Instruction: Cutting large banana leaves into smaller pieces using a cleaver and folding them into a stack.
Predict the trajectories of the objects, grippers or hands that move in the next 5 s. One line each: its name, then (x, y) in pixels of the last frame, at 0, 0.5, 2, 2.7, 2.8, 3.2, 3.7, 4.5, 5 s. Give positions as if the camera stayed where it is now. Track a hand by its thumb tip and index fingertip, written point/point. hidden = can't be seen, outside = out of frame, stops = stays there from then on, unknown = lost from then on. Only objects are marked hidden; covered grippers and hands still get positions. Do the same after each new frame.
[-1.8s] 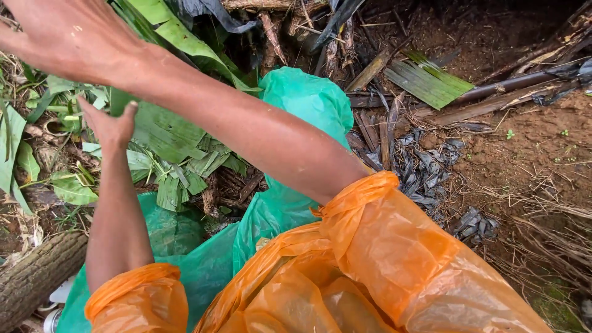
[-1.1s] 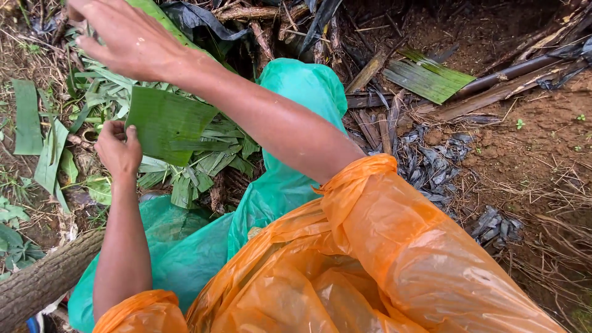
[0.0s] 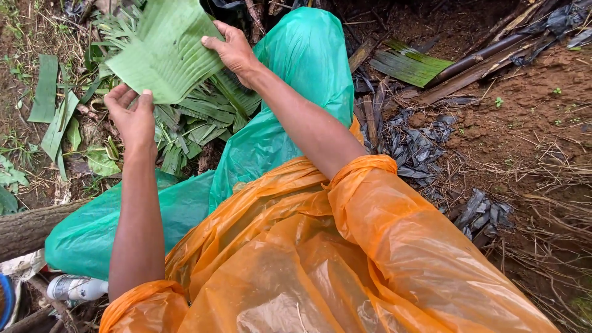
stack of banana leaf pieces: (168, 51) (197, 77) (199, 58) (222, 101) (223, 108) (190, 99) (176, 83) (139, 42) (141, 17)
left hand: (148, 94)/(125, 85) (217, 105)/(181, 73) (170, 99)/(131, 105) (200, 97)/(196, 57) (188, 89)/(189, 60) (155, 84)/(159, 79) (145, 78)/(134, 61) (103, 45)/(90, 14) (93, 36)/(88, 40)
right hand: (202, 38)/(198, 25) (195, 78)/(188, 71) (223, 59)/(212, 53) (211, 75)/(195, 66) (208, 75)/(190, 64) (197, 63)/(201, 24) (196, 54)/(191, 41) (139, 1)/outside (100, 30)/outside

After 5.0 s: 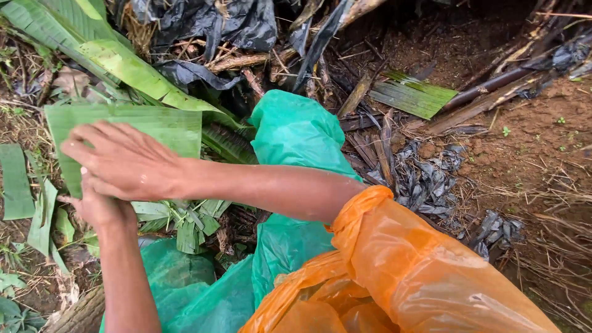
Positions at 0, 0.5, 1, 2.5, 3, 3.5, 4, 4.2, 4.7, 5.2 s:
stack of banana leaf pieces: (130, 134) (149, 137) (42, 194) (20, 217) (29, 224) (50, 214) outside outside (49, 217) (44, 220)
thin banana leaf strip: hidden hidden hidden hidden (77, 146) (97, 148) outside (73, 2) hidden hidden
left hand: (81, 174)/(73, 173) (40, 201)/(44, 165) (17, 210)/outside outside (0, 232)/outside (20, 226)/(6, 219) outside outside (10, 229)/outside (14, 227)/outside
right hand: (93, 174)/(68, 146) (86, 173)/(56, 157) (46, 146)/(35, 137) (46, 118)/(35, 114) (61, 150)/(44, 142) (86, 139)/(78, 135) (103, 3)/outside (95, 18)/(73, 11) (61, 140)/(53, 142) (69, 154)/(61, 154)

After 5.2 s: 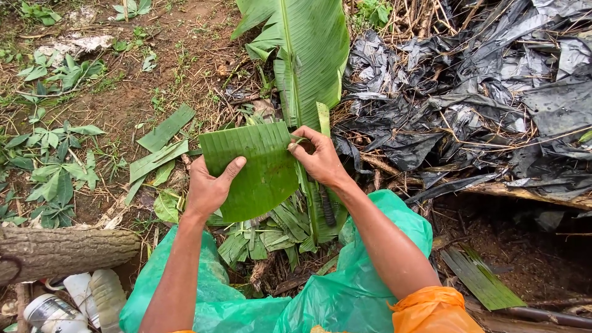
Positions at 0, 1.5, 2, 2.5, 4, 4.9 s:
left hand: (244, 160)/(242, 151) (252, 163)/(252, 156) (255, 171)/(254, 161) (244, 164)/(244, 159) (244, 159)/(244, 154) (258, 161)/(259, 158)
right hand: (292, 148)/(291, 146) (295, 137)/(290, 138) (284, 151)/(285, 144) (288, 151)/(285, 146) (283, 147)/(282, 147) (291, 153)/(293, 153)

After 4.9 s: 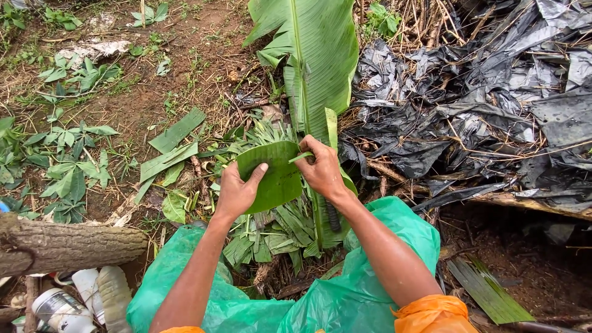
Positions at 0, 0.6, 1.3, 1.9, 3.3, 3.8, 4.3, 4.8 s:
stack of banana leaf pieces: (270, 174) (254, 165) (248, 162) (263, 170) (265, 172) (271, 175) (195, 146) (218, 151)
thin banana leaf strips: (301, 157) (320, 149) (322, 137) (299, 164) (298, 164) (302, 160) (360, 130) (317, 135)
left hand: (266, 164)/(267, 161) (239, 157)/(240, 153) (239, 155)/(237, 150) (257, 162)/(258, 158) (260, 163)/(263, 158) (266, 166)/(269, 160) (179, 146)/(163, 147) (205, 148)/(199, 145)
right hand: (299, 157)/(300, 157) (338, 131)/(332, 131) (323, 134)/(309, 129) (291, 157)/(290, 158) (292, 161)/(294, 161) (301, 154)/(300, 153) (380, 121)/(379, 116) (314, 147)/(321, 132)

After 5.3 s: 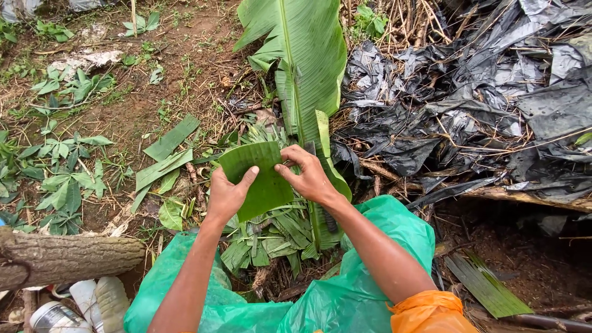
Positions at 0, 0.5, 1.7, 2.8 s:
stack of banana leaf pieces: (257, 177) (261, 183) (268, 187) (260, 184)
left hand: (259, 167)/(256, 161) (267, 190)/(264, 179) (279, 183)/(272, 177) (274, 179)/(266, 169)
right hand: (277, 166)/(280, 166) (277, 168)/(279, 165) (281, 176)/(281, 174) (274, 178)/(272, 173)

